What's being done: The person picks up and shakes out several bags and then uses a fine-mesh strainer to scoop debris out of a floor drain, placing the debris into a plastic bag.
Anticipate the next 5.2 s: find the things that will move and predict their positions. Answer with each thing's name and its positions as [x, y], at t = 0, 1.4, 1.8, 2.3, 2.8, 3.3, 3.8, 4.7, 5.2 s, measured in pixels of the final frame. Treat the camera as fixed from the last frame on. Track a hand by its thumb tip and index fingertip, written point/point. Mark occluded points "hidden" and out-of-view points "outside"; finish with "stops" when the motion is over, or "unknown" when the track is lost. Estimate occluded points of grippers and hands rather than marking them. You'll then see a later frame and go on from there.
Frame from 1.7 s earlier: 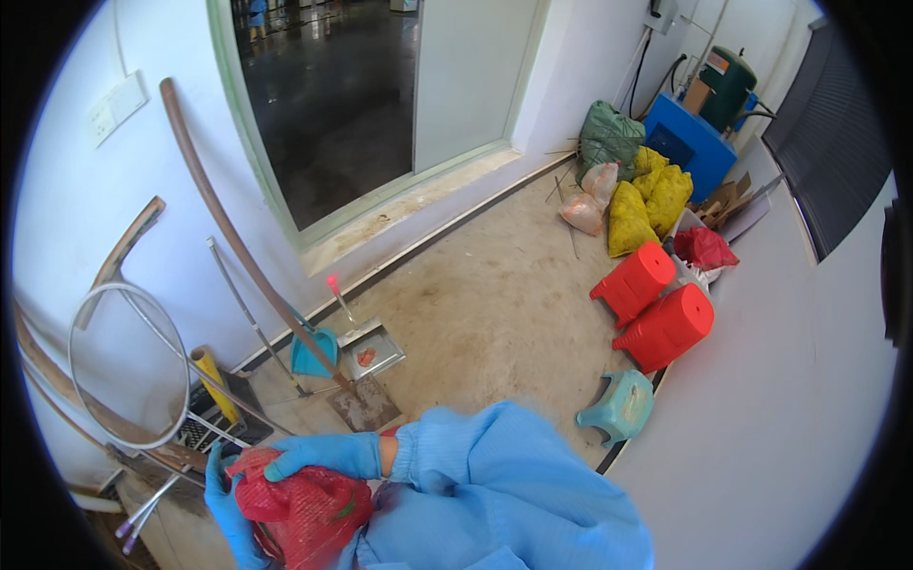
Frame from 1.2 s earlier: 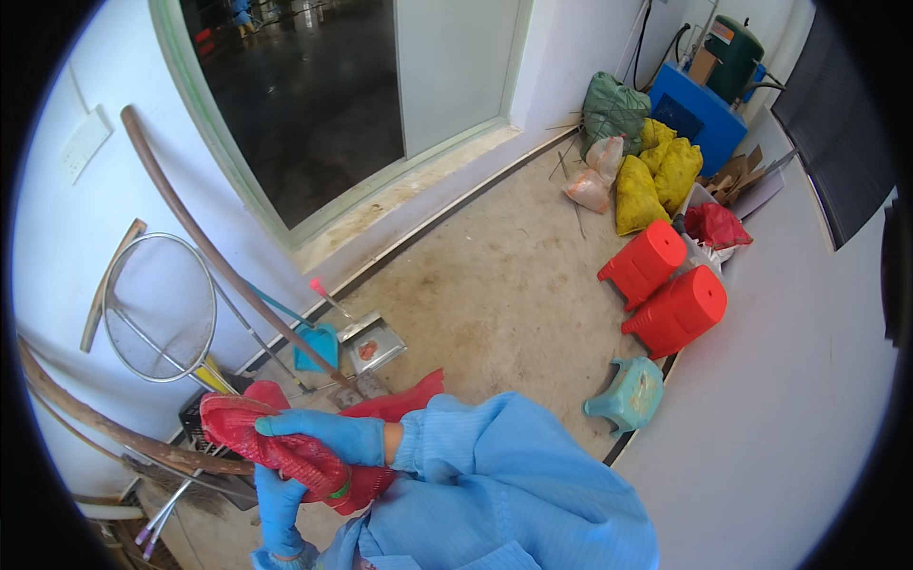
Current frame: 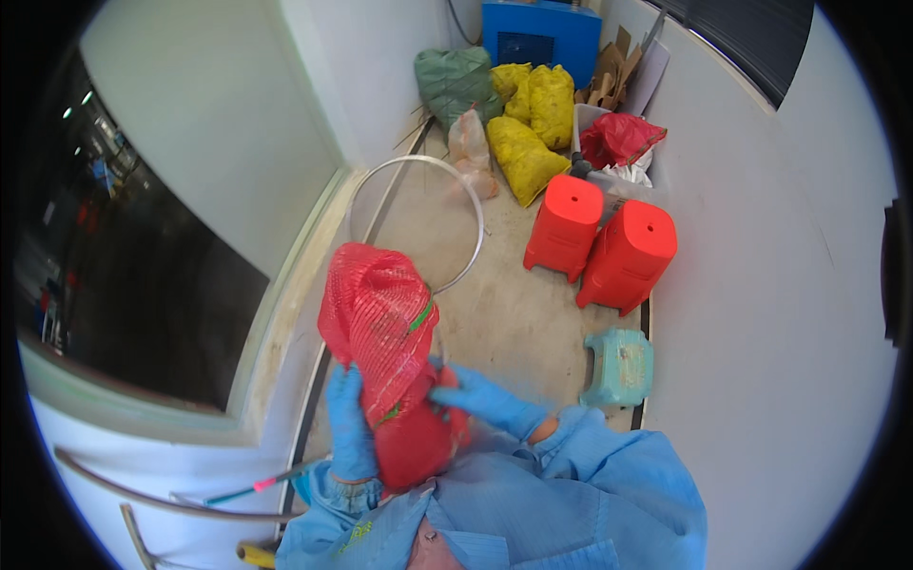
red mesh sack: [388, 356] [654, 169] [625, 163] stops
mesh strainer with red handle: [417, 228] [645, 72] [590, 100] [528, 144] [481, 124] [487, 119] [510, 114] [477, 108] [479, 98]
clear bag with orange stripes: [475, 168] [475, 168] [475, 168] [474, 169] [473, 157] [477, 157] [485, 166] [499, 167] [496, 165]
left hand: [356, 367]/[365, 346] [468, 110]/[466, 115] [465, 121]/[458, 132] [462, 147]/[463, 148] [474, 125]/[475, 130] [461, 125]/[462, 131] [484, 145]/[486, 151] [507, 167]/[507, 169] [526, 176]/[529, 179]
right hand: [433, 390]/[422, 361] [652, 103]/[655, 97] [596, 113]/[597, 112] [540, 138]/[538, 143] [494, 121]/[494, 130] [494, 124]/[494, 124] [500, 122]/[502, 121] [494, 99]/[489, 107] [507, 96]/[502, 103]

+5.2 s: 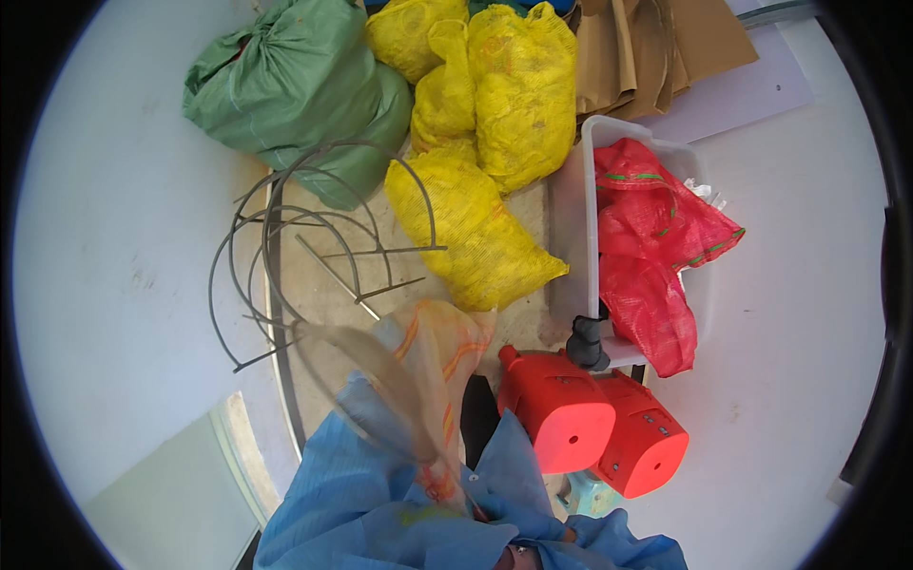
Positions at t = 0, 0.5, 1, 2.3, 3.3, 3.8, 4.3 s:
mesh strainer with red handle: [368, 392] [400, 338] [538, 307] hidden hidden hidden hidden
clear bag with orange stripes: [435, 370] [460, 393] [375, 347] [584, 559] outside outside outside
clear bag with orange stripes: hidden hidden hidden hidden outside outside [608, 569]
clear bag with orange stripes: hidden hidden hidden hidden outside [546, 510] [541, 490]
left hand: [500, 430]/[502, 421] [455, 410]/[459, 399] [296, 446]/[294, 408] unknown
right hand: [471, 495]/[457, 479] [490, 489]/[473, 471] [497, 396]/[496, 389] outside unknown

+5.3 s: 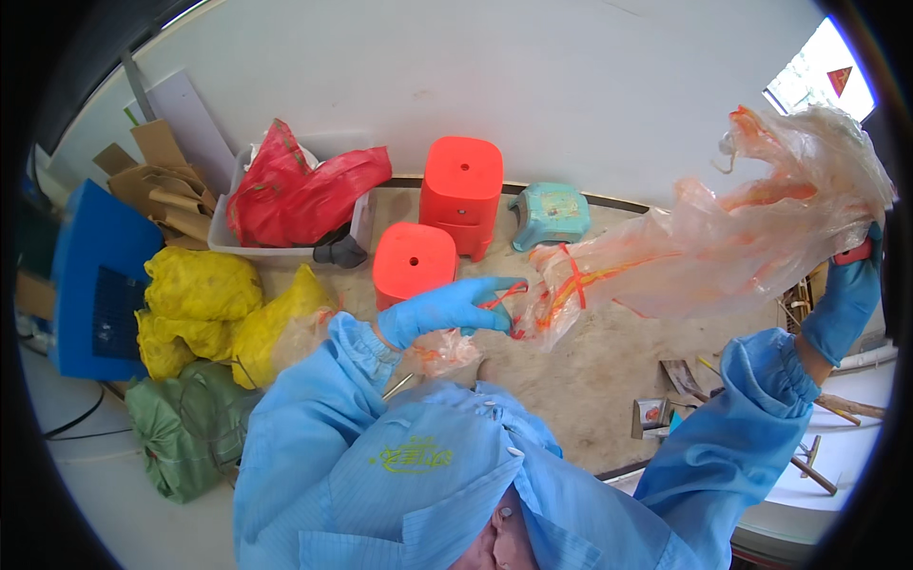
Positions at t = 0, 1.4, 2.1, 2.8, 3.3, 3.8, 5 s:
mesh strainer with red handle: hidden hidden [823, 196] [848, 239] [863, 292] [870, 335] hidden
clear bag with orange stripes: [728, 235] [710, 293] [471, 308] [494, 304] [638, 330] [719, 358] [718, 311]
clear bag with orange stripes: [553, 295] [493, 295] [386, 327] [376, 285] [281, 343] [295, 350] hidden
left hand: [504, 319]/[523, 283] [403, 265]/[412, 267] [208, 341]/[222, 333] [213, 293]/[217, 275] [129, 290]/[133, 271] [142, 299]/[145, 300] [667, 267]/[664, 268]
right hand: [857, 221]/[864, 201] [870, 323]/[872, 312] [771, 248]/[772, 235] [794, 279]/[795, 270] [799, 323]/[794, 325] [804, 358]/[804, 344] [789, 407]/[795, 402]

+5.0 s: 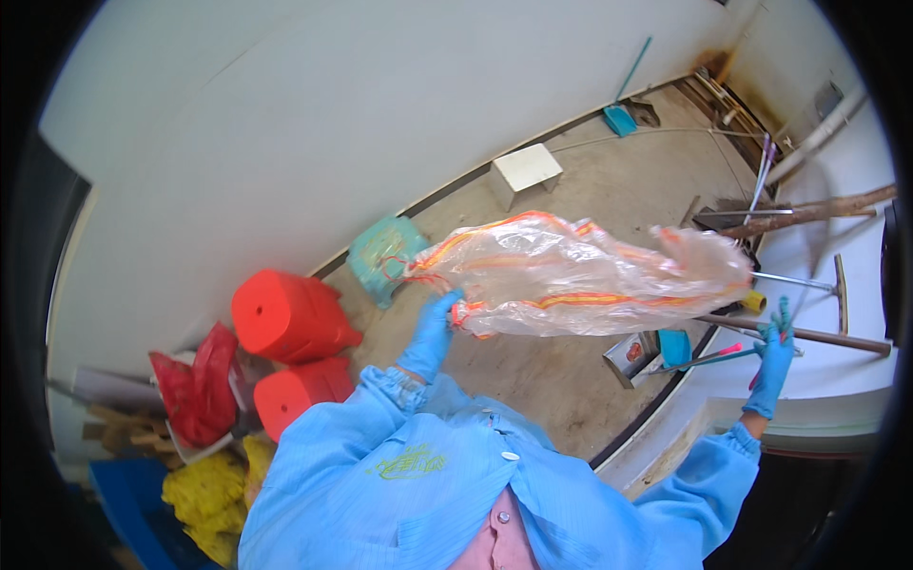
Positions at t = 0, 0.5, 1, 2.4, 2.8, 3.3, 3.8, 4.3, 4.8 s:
mesh strainer with red handle: hidden [649, 152] [688, 132] [755, 83] [753, 77] [761, 85] [722, 67] [727, 57] [720, 52]
clear bag with orange stripes: [578, 278] [603, 206] [651, 150] [725, 83] [729, 68] [739, 75] [724, 57] [718, 56] [717, 54]
left hand: [456, 289]/[461, 285] [624, 225]/[617, 209] [659, 150]/[661, 152] [711, 72]/[709, 79] [716, 50]/[716, 55] [733, 64]/[735, 70] [721, 38]/[729, 46] [713, 44]/[707, 42] [710, 47]/[711, 52]
right hand: [772, 323]/[782, 304] [631, 223]/[623, 226] [666, 162]/[671, 166] [745, 91]/[742, 91] [749, 84]/[742, 86] [752, 84]/[748, 88] [729, 78]/[728, 80] [728, 62]/[724, 62] [724, 58]/[721, 58]

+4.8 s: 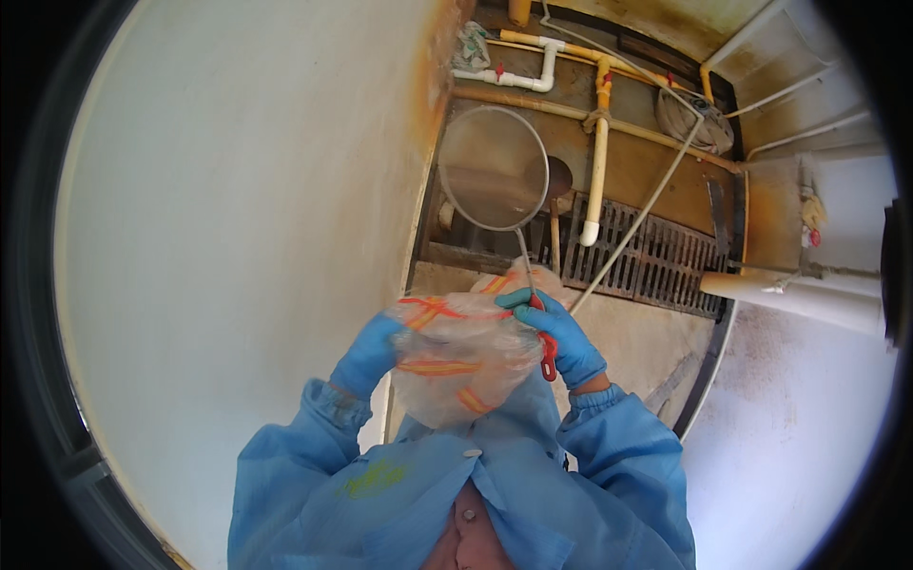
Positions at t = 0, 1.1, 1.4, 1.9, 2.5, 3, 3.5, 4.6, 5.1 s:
mesh strainer with red handle: [494, 171] [507, 218] [522, 227] [525, 232] [513, 234] [498, 233] [480, 224] [465, 221] [464, 221]
clear bag with orange stripes: [468, 349] [441, 292] [428, 279] [427, 275] [425, 277] [424, 276] [424, 277] [423, 286] [425, 286]
left hand: [410, 319]/[433, 314] [402, 288]/[410, 290] [399, 271]/[400, 273] [395, 264]/[394, 266] [393, 266]/[392, 268] [392, 268]/[390, 273] [395, 269]/[392, 275] [392, 278]/[389, 286] [396, 277]/[390, 284]
right hand: [521, 311]/[507, 304] [541, 250]/[543, 245] [546, 251]/[549, 251] [548, 260]/[551, 260] [539, 260]/[540, 262] [527, 259]/[528, 261] [512, 249]/[513, 252] [500, 244]/[502, 248] [502, 244]/[504, 250]

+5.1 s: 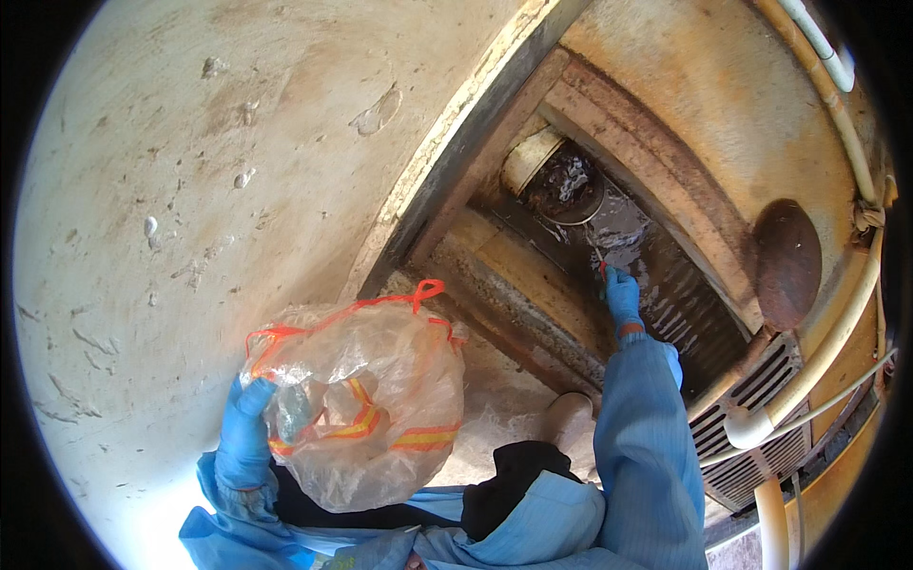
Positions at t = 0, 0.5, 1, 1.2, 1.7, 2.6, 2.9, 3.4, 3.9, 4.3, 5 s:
mesh strainer with red handle: [564, 188] [577, 210] [620, 273] [736, 290] [847, 287] hidden hidden hidden hidden hidden hidden
clear bag with orange stripes: [357, 403] [353, 404] [340, 423] [335, 439] [341, 446] [418, 502] [398, 449] [577, 383] [473, 485] [504, 446] [502, 433]
left hand: [265, 376]/[274, 350] [245, 383]/[262, 341] [219, 410]/[241, 354] [205, 432]/[231, 362] [206, 441]/[239, 376] [361, 530]/[377, 478] outside/[309, 558] outside/[147, 508] [266, 525]/[328, 491] [380, 418]/[389, 353] [392, 431]/[408, 401]
right hand: [607, 267]/[603, 274] [624, 291]/[612, 301] [657, 380]/[635, 381] [716, 407]/[687, 405] [811, 378]/[789, 376] [451, 466]/[557, 370] [542, 310]/[534, 286] [675, 369]/[647, 293] [634, 401]/[707, 325] [666, 474]/[638, 390] [689, 406]/[662, 348]

